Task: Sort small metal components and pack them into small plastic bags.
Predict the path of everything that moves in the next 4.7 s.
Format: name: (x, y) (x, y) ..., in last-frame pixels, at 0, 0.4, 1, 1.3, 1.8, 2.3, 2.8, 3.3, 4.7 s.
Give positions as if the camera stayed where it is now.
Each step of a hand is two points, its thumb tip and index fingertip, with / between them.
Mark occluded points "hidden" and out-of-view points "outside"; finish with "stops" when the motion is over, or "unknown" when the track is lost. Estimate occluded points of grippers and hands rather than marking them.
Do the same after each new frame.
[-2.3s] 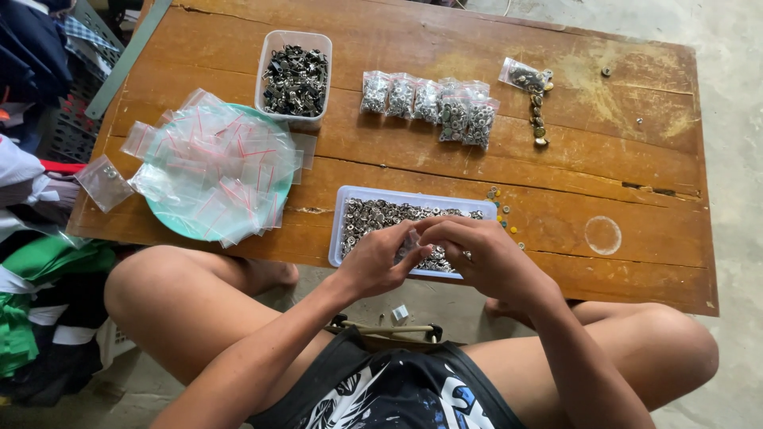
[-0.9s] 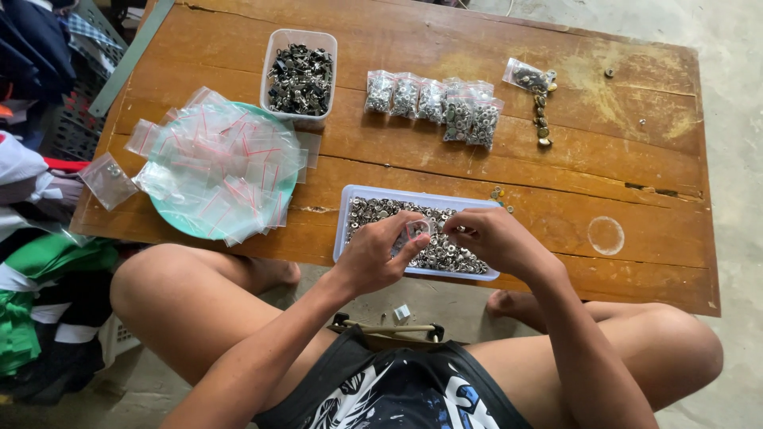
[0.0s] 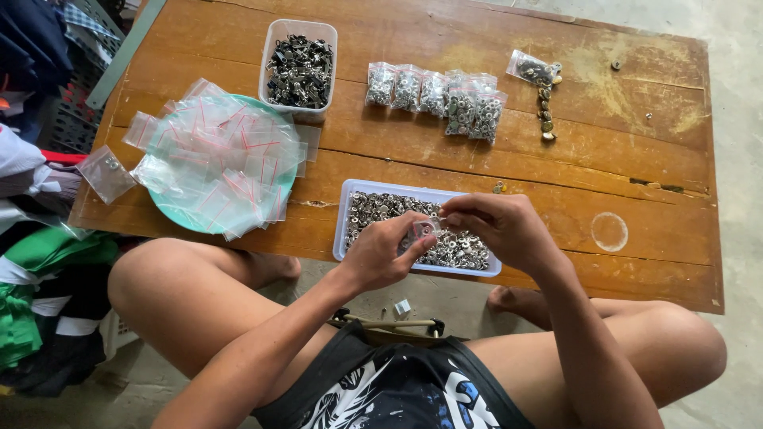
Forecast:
small zip bag of silver metal parts: (418, 234) (402, 220) (403, 219) (404, 219) (405, 221) (410, 230) (413, 243) (419, 240) (414, 233)
left hand: (433, 241)/(431, 226) (420, 220)/(418, 214) (420, 221)/(418, 212) (421, 220)/(418, 212) (420, 222)/(417, 214) (425, 235)/(423, 224) (433, 251)/(432, 238) (434, 247)/(432, 233) (428, 239)/(427, 222)
right hand: (452, 220)/(441, 208) (458, 244)/(462, 228) (432, 234)/(419, 221) (439, 226)/(429, 214) (456, 219)/(434, 205) (456, 219)/(438, 217) (446, 237)/(430, 249) (460, 215)/(436, 213) (448, 224)/(434, 210)

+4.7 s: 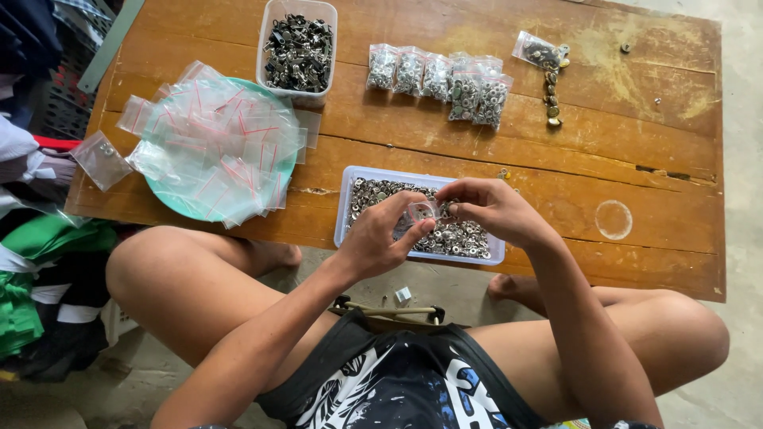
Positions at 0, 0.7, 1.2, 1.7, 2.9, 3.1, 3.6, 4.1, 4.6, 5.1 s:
right hand: (451, 209)/(437, 195) (449, 207)/(438, 191) (455, 201)/(446, 179) (464, 200)/(448, 182) (465, 204)/(457, 195) (464, 211)/(456, 207) (467, 222)/(464, 216) (455, 214)/(446, 212) (465, 203)/(453, 196) (449, 218)/(443, 214)

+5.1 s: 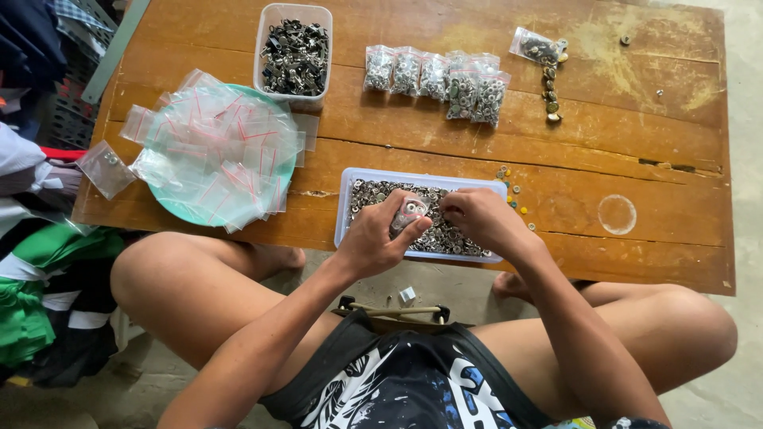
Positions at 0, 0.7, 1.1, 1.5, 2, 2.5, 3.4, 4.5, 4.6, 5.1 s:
small zip bag of silver metal parts: (409, 214) (410, 213) (410, 213) (418, 218) (418, 219) (409, 211) (409, 209) (413, 217) (415, 223) (423, 222)
right hand: (448, 217)/(442, 212) (441, 220)/(436, 218) (446, 216)/(440, 210) (455, 202)/(436, 196) (443, 212)/(431, 201) (422, 224)/(415, 194) (454, 209)/(454, 207) (458, 216)/(447, 209) (454, 217)/(442, 211) (451, 209)/(437, 199)

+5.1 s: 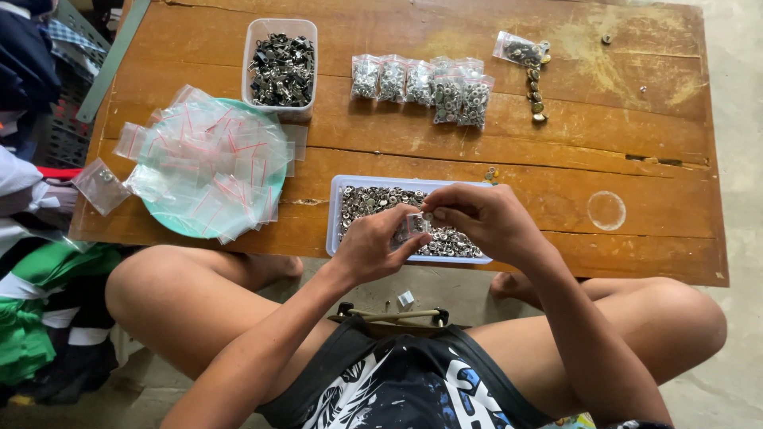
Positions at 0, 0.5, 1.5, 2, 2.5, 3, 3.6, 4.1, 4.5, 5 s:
small zip bag of silver metal parts: (412, 226) (409, 214) (398, 217) (404, 219) (399, 213) (401, 222) (408, 223) (408, 224) (408, 228) (430, 125)
left hand: (425, 238)/(419, 217) (421, 231)/(416, 204) (413, 222)/(407, 205) (421, 229)/(415, 209) (415, 223)/(411, 217) (430, 241)/(413, 212) (424, 233)/(428, 220) (421, 234)/(426, 217) (417, 228)/(427, 211) (410, 225)/(413, 203)
right hand: (439, 212)/(425, 203) (480, 167)/(437, 173) (438, 214)/(436, 212) (458, 199)/(423, 184) (442, 197)/(470, 226) (419, 227)/(415, 211) (435, 212)/(429, 209) (427, 216)/(422, 208) (422, 217)/(417, 211) (438, 117)/(438, 109)

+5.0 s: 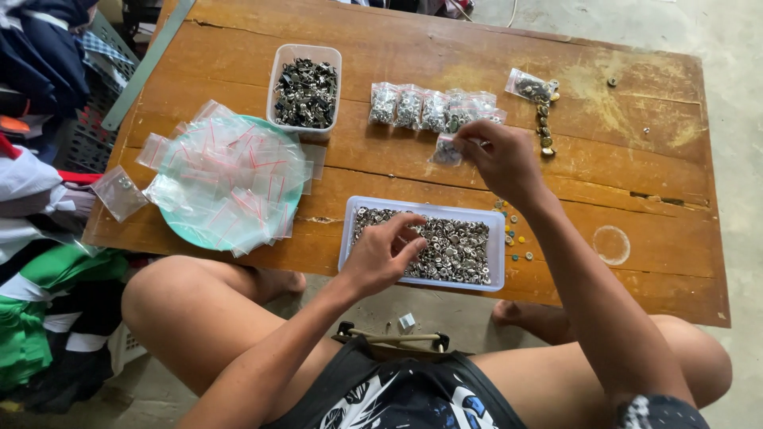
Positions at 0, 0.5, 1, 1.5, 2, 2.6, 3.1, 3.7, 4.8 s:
small zip bag of silver metal parts: (448, 150) (435, 130) (438, 136) stops
clear small zip bag: hidden hidden hidden hidden (257, 202) (323, 188) (432, 245) (427, 232) (439, 257)
left hand: (424, 244)/(427, 223) (425, 252)/(432, 244) (399, 241)/(406, 235) (263, 215)/(250, 202) (248, 205)/(244, 188) (309, 178)/(318, 164) (414, 234)/(426, 216) (400, 218)/(387, 187) (433, 254)/(429, 258)
right hand: (456, 143)/(456, 136) (444, 115)/(441, 106) (450, 209)/(434, 192) (448, 263)/(438, 248) (449, 264)/(437, 252) (454, 257)/(442, 247) (451, 246)/(442, 240) (450, 236)/(448, 234) (443, 255)/(447, 251)

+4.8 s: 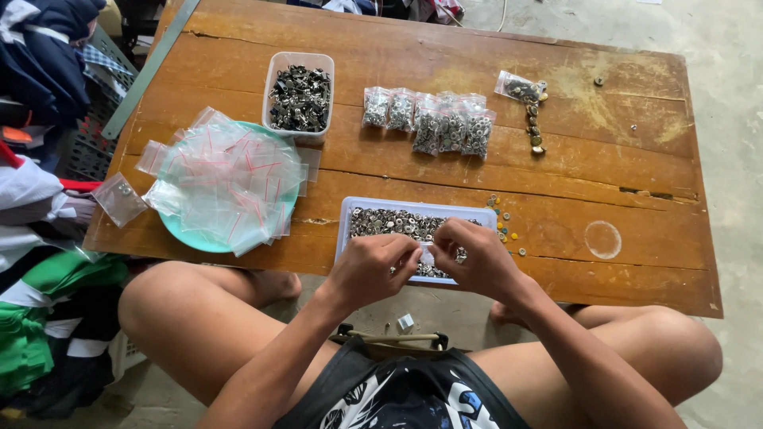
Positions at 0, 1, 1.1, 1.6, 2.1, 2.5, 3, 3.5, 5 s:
clear small zip bag: (426, 253) (419, 255) (420, 257) (429, 247) (423, 225) (426, 247) (417, 252) (403, 229) (408, 238)
left hand: (419, 249)/(416, 253) (442, 273)/(429, 239) (445, 278)/(430, 240) (414, 250)/(411, 239) (397, 222)/(383, 199) (443, 270)/(436, 218) (435, 266)/(432, 229) (421, 245)/(416, 206) (425, 257)/(419, 212)
right hand: (430, 251)/(435, 247) (429, 253)/(426, 242) (430, 253)/(428, 241) (453, 238)/(441, 231) (462, 222)/(452, 216) (436, 241)/(429, 228) (430, 244)/(421, 237) (435, 257)/(424, 244) (449, 236)/(446, 236)

